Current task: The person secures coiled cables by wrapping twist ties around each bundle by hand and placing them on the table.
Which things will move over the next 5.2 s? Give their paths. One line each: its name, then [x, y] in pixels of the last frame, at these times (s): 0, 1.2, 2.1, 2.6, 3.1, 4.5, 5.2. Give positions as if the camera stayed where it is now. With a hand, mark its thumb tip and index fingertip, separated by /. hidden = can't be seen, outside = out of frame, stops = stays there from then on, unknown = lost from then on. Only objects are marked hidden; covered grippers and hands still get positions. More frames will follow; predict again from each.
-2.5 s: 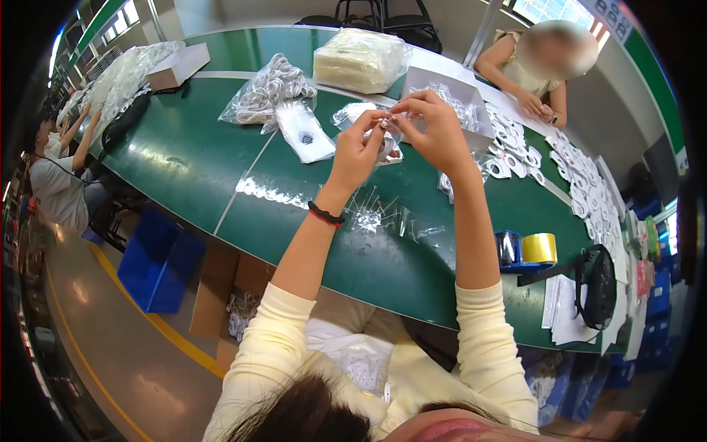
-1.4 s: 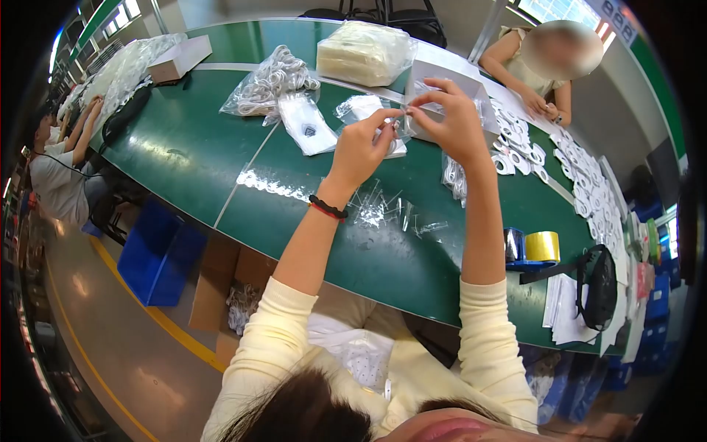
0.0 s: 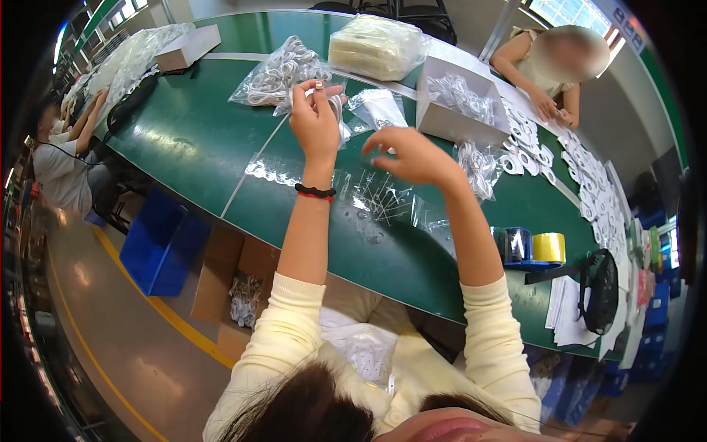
coiled white cable in clear bag: [335, 119] [403, 130] [415, 144] [410, 105] [451, 83] hidden hidden
coiled white cable in clear bag: hidden hidden [466, 173] [466, 173] [465, 172] [401, 140] [396, 124]
left hand: [320, 87]/[323, 84] [389, 102]/[388, 92] [396, 111]/[398, 107] [374, 97]/[366, 87] [376, 100]/[371, 96] [400, 110]/[408, 109] [402, 116]/[406, 107]
right hand: [377, 160]/[369, 151] [423, 100]/[416, 93] [427, 112]/[421, 106] [414, 125]/[411, 123] [450, 155]/[466, 145] [425, 97]/[421, 98] [416, 109]/[412, 100]

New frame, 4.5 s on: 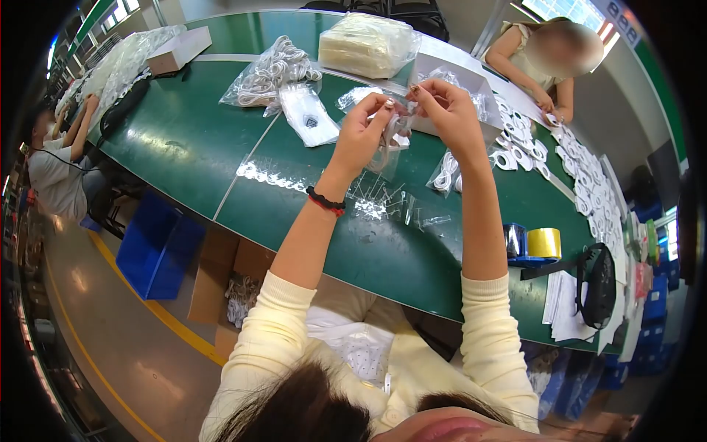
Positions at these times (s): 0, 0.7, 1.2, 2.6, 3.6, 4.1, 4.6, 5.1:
coiled white cable in clear bag: [390, 138] [386, 122] [392, 125] [367, 118] [390, 138] [393, 136] [381, 126] [440, 86]
left hand: [390, 108]/[398, 106] [391, 114]/[396, 104] [398, 120]/[400, 113] [359, 93]/[358, 92] [372, 99]/[373, 88] [371, 104]/[375, 99] [369, 100]/[361, 92] [368, 96]/[367, 88]
right hand: [415, 94]/[411, 95] [406, 106]/[402, 97] [418, 99]/[421, 94] [388, 103]/[389, 94] [415, 96]/[406, 92] [422, 104]/[410, 100] [387, 141]/[387, 135] [451, 104]/[462, 103]

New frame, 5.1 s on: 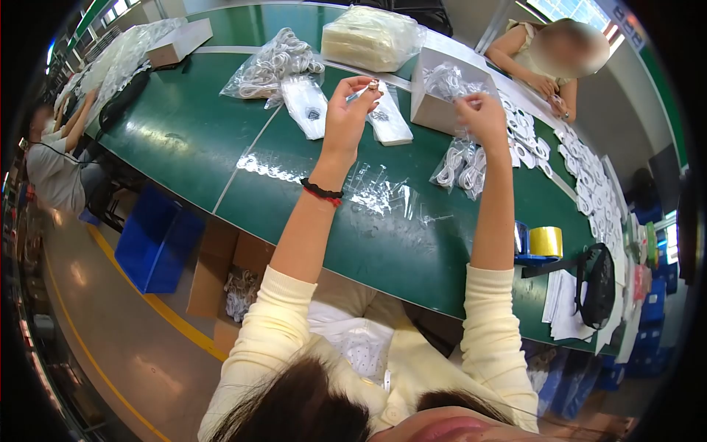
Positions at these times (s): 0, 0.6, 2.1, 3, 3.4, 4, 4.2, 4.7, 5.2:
coiled white cable in clear bag: [450, 164] [433, 140] [395, 114] [394, 119] [386, 117] [336, 114] [331, 114] [371, 104] [392, 121]
left hand: [373, 89]/[371, 81] [393, 112]/[390, 108] [392, 100]/[394, 96] [403, 115]/[407, 103] [398, 106]/[399, 100] [324, 76]/[323, 75] [314, 76]/[311, 74] [363, 85]/[360, 82] [380, 93]/[379, 82]
right hand: [455, 99]/[466, 99] [428, 126]/[431, 111] [422, 98]/[410, 86] [416, 98]/[414, 91] [433, 85]/[434, 81] [354, 171]/[352, 168] [357, 173]/[351, 170] [387, 97]/[390, 92] [413, 89]/[406, 89]

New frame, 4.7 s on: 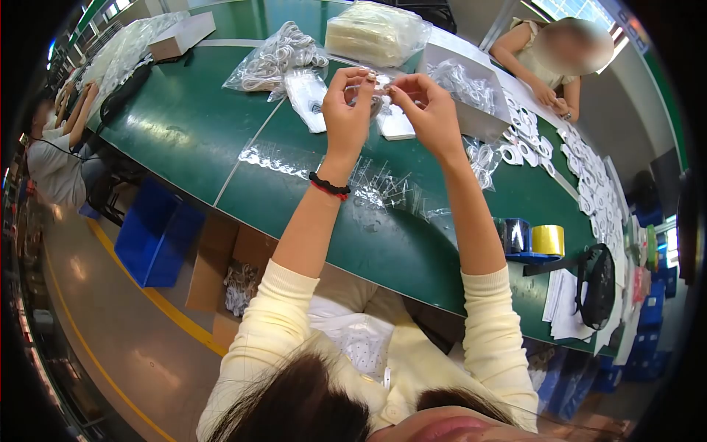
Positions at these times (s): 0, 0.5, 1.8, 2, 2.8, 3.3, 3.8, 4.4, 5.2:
coiled white cable in clear bag: [378, 97] [398, 114] [400, 124] [395, 114] [459, 81] hidden hidden hidden hidden
coiled white cable in clear bag: [482, 166] [482, 166] [482, 166] [481, 167] [480, 169] [439, 133] [416, 128] [422, 125] [404, 123]
left hand: [368, 78]/[365, 75] [386, 87]/[385, 76] [386, 90]/[382, 82] [379, 85]/[373, 77] [382, 84]/[376, 75] [433, 138]/[430, 104] [410, 108]/[434, 103] [416, 112]/[421, 105] [400, 96]/[409, 96]
right hand: [392, 91]/[395, 87] [419, 84]/[412, 83] [421, 94]/[411, 81] [399, 131]/[392, 123] [490, 148]/[505, 142] [447, 122]/[451, 90] [456, 79]/[458, 54] [442, 81]/[435, 80] [429, 91]/[422, 82]

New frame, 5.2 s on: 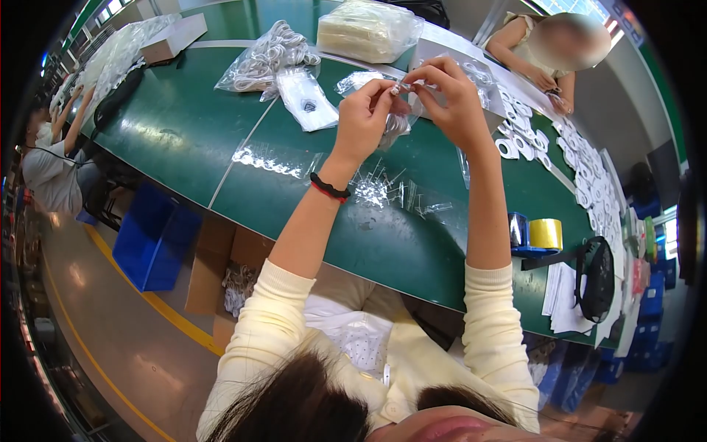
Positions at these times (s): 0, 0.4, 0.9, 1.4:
coiled white cable in clear bag: [395, 119] [402, 118] [379, 117] [335, 100]
left hand: [392, 93]/[401, 92] [398, 98]/[406, 96] [368, 79]/[373, 77] [310, 68]/[317, 63]
right hand: [421, 86]/[414, 77] [419, 93]/[415, 87] [468, 68]/[468, 65] [344, 173]/[341, 168]

